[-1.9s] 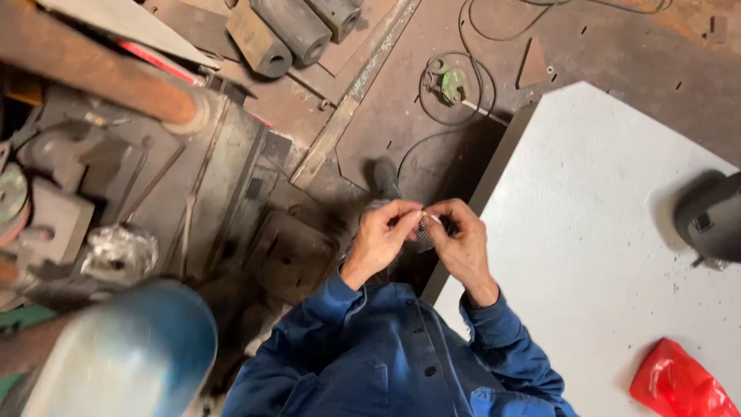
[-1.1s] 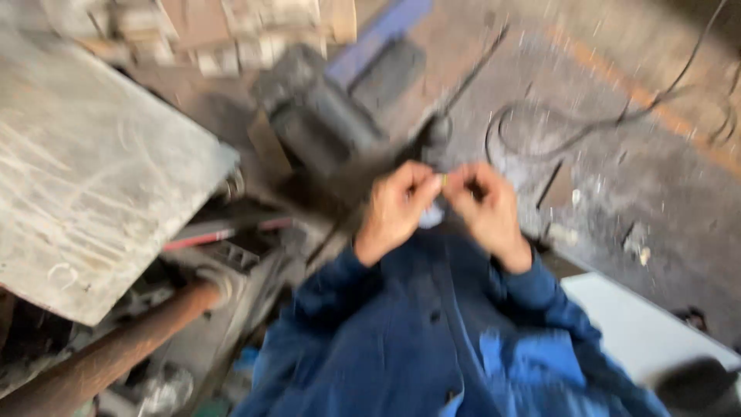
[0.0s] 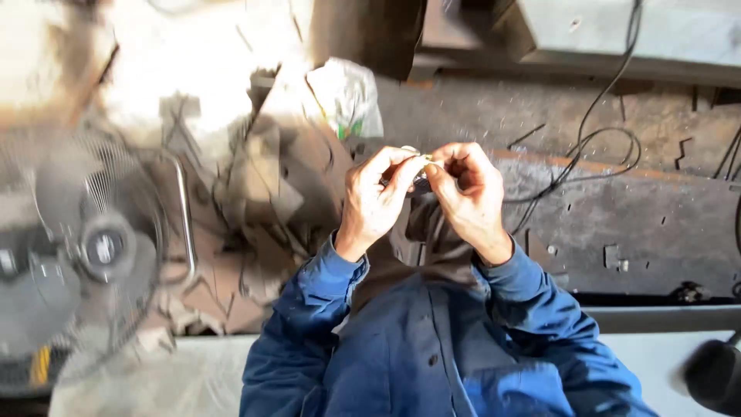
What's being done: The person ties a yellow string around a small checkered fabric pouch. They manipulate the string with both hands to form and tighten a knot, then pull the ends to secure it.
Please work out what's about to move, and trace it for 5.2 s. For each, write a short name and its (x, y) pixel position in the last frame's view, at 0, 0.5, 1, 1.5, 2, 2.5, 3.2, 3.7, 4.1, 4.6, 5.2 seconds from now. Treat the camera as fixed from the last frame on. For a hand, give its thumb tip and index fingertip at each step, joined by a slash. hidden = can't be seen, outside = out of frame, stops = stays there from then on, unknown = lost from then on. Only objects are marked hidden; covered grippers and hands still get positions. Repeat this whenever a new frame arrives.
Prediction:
yellow string: (426, 156) outside outside hidden hidden hidden hidden hidden hidden hidden hidden
left hand: (417, 161)/(416, 156) outside outside unknown
right hand: (432, 168)/(439, 162) outside outside unknown

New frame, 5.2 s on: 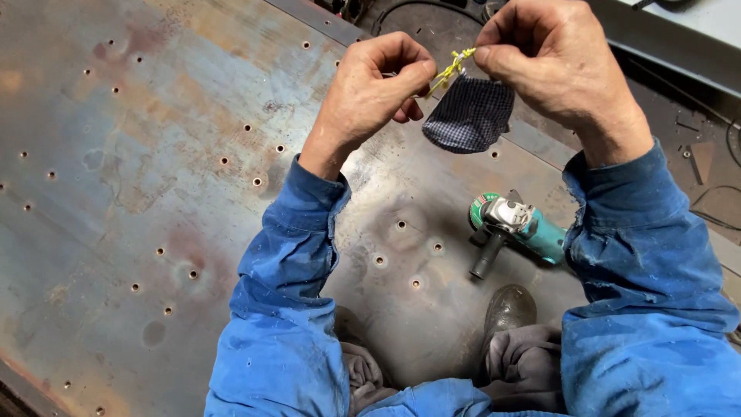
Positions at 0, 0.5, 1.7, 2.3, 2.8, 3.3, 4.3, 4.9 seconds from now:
small checkered fabric pouch with white lining: (469, 116) (463, 85) (440, 111) (419, 106) (431, 151) (446, 155) (446, 122) (448, 107)
yellow string: (456, 64) (452, 55) (437, 64) (430, 77) (426, 82) (440, 69) (431, 72) (447, 58)
left hand: (431, 64)/(433, 72) (416, 78)/(411, 74) (355, 14)/(362, 31) (346, 3)/(376, 12) outside/(358, 21) outside/(363, 1) (345, 5)/(357, 27) (423, 51)/(407, 5)
right hand: (482, 56)/(485, 50) (479, 46)/(481, 44) (446, 80)/(438, 66) (442, 96)/(441, 78) (445, 101)/(439, 82) (439, 81)/(442, 70) (449, 87)/(450, 75) (466, 51)/(461, 63)

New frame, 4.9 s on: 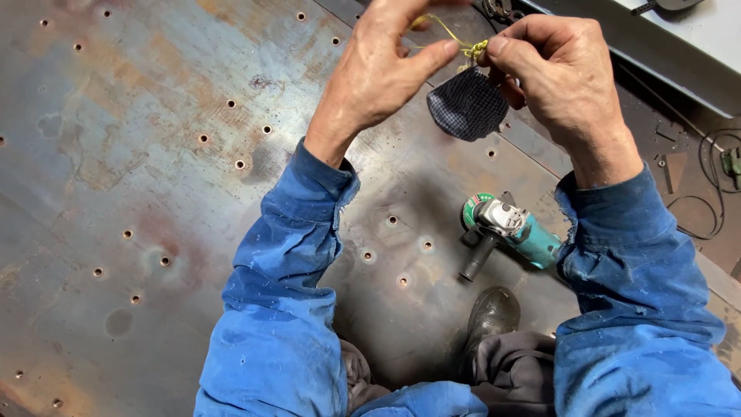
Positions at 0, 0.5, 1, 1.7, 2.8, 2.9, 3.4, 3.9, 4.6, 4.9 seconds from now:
small checkered fabric pouch with white lining: (467, 104) (490, 87) (485, 101) (472, 82) (493, 71) (494, 79) (495, 88) (492, 108) (489, 110) (477, 117)
yellow string: (472, 50) (496, 27) (500, 36) (488, 17) (506, 8) (505, 9) (495, 18) (498, 33) (506, 37) (486, 55)
left hand: (447, 39)/outside (446, 32)/(444, 24) (492, 64)/(492, 29) (461, 8)/(477, 2) (470, 22)/(483, 2) (472, 25)/(479, 2) (467, 28)/(463, 6) (467, 45)/(467, 21) (496, 55)/(499, 49) (474, 42)/(478, 45)
right hand: (494, 43)/(485, 56) (540, 11)/(530, 32) (533, 17)/(518, 42) (511, 18)/(504, 25) (545, 4)/(541, 14) outside/(544, 10) (550, 14)/(536, 14) (544, 27)/(534, 31) (530, 35)/(524, 32) (505, 68)/(505, 51)

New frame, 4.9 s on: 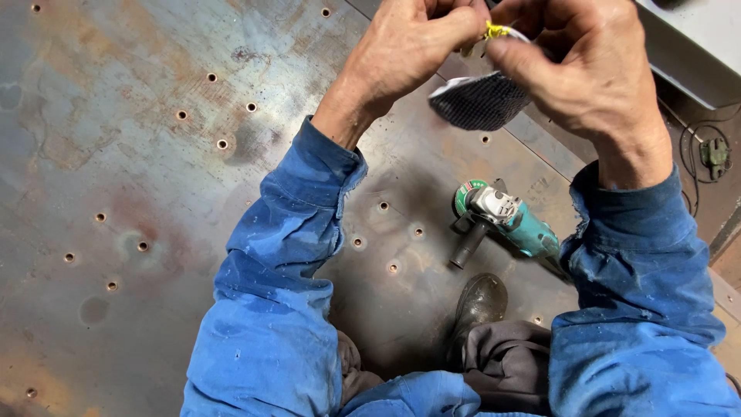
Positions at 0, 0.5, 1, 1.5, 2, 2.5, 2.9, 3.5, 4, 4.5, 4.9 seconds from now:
small checkered fabric pouch with white lining: (479, 101) (494, 80) (476, 101) (488, 85) (502, 77) (506, 75) (491, 74) (482, 78) (460, 66) (455, 68) (437, 79)
yellow string: (493, 31) (495, 32) (493, 33) (504, 22) (508, 25) (502, 25) (496, 24) (511, 14) outside (501, 8) (487, 40)
left hand: (481, 16)/(484, 20) (470, 24)/(478, 22) (464, 30)/(479, 36) (479, 34)/(481, 26) (481, 35)/(480, 19) (461, 28)/(455, 25) outside (493, 20)/(494, 4) (490, 21)/(484, 3) (483, 34)/(477, 19) (469, 32)/(475, 31)
right hand: (514, 47)/(514, 28) (508, 47)/(507, 30) (500, 45)/(508, 35) (512, 38)/(522, 15) (529, 38)/(529, 23) (534, 32)/(543, 23) (523, 40)/(527, 28) (540, 2)/(530, 10) (534, 21)/(537, 11) (512, 10)/(511, 2) (503, 51)/(507, 40)

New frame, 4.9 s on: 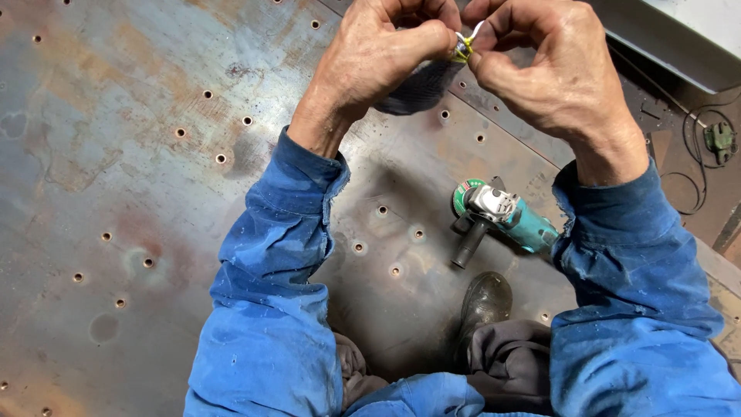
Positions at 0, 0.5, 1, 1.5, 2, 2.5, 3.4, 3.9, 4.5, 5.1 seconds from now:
small checkered fabric pouch with white lining: (419, 88) (441, 66) (439, 75) (443, 77) (431, 85) (428, 87) (423, 93) (441, 81) (444, 64) (424, 84)
yellow string: (464, 47) (463, 19) (476, 9) (483, 4) (472, 9) (479, 12) (480, 27) (495, 8) (472, 16) (475, 24)
left hand: (446, 42)/(452, 40) (442, 14)/(433, 20) (444, 18)/(444, 18) (456, 17)/(458, 6) (459, 22)/(460, 10) (465, 20)/(461, 4) (465, 37)/(461, 19) (467, 34)/(467, 16) (453, 16)/(459, 0) (455, 33)/(461, 22)
right hand: (481, 57)/(484, 46) (474, 44)/(473, 22) (502, 15)/(497, 1) outside/(513, 1) (496, 32)/(497, 14) (504, 28)/(491, 14) (491, 24)/(490, 18) outside/(512, 2) (491, 31)/(480, 13) (501, 21)/(504, 18)

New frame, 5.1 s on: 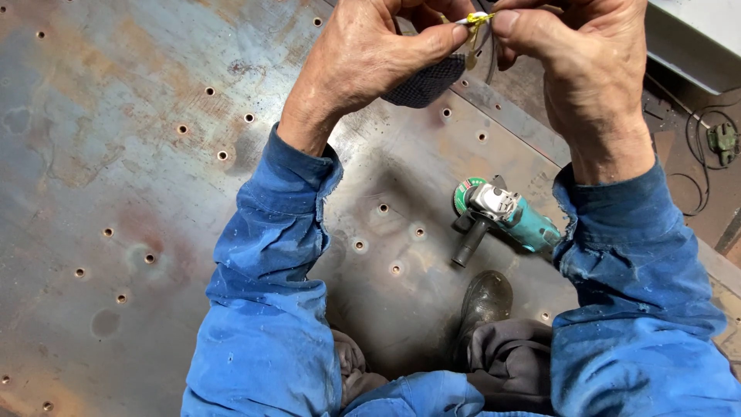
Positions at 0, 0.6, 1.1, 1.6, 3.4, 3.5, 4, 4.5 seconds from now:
small checkered fabric pouch with white lining: (426, 81) (393, 108) (380, 124) (404, 96) hidden (362, 57) (391, 73) (396, 93)
yellow string: (478, 21) (472, 38) (472, 53) (465, 20) (480, 2) outside outside outside
left hand: (458, 29)/(464, 19) (453, 27)/(453, 31) (453, 31)/(443, 54) (422, 6)/(423, 36) unknown
right hand: (504, 18)/(508, 15) (502, 40)/(502, 29) (504, 55)/(514, 22) (499, 26)/(497, 12) (514, 42)/(510, 23) (526, 23)/(523, 14) outside (500, 24)/(511, 0)

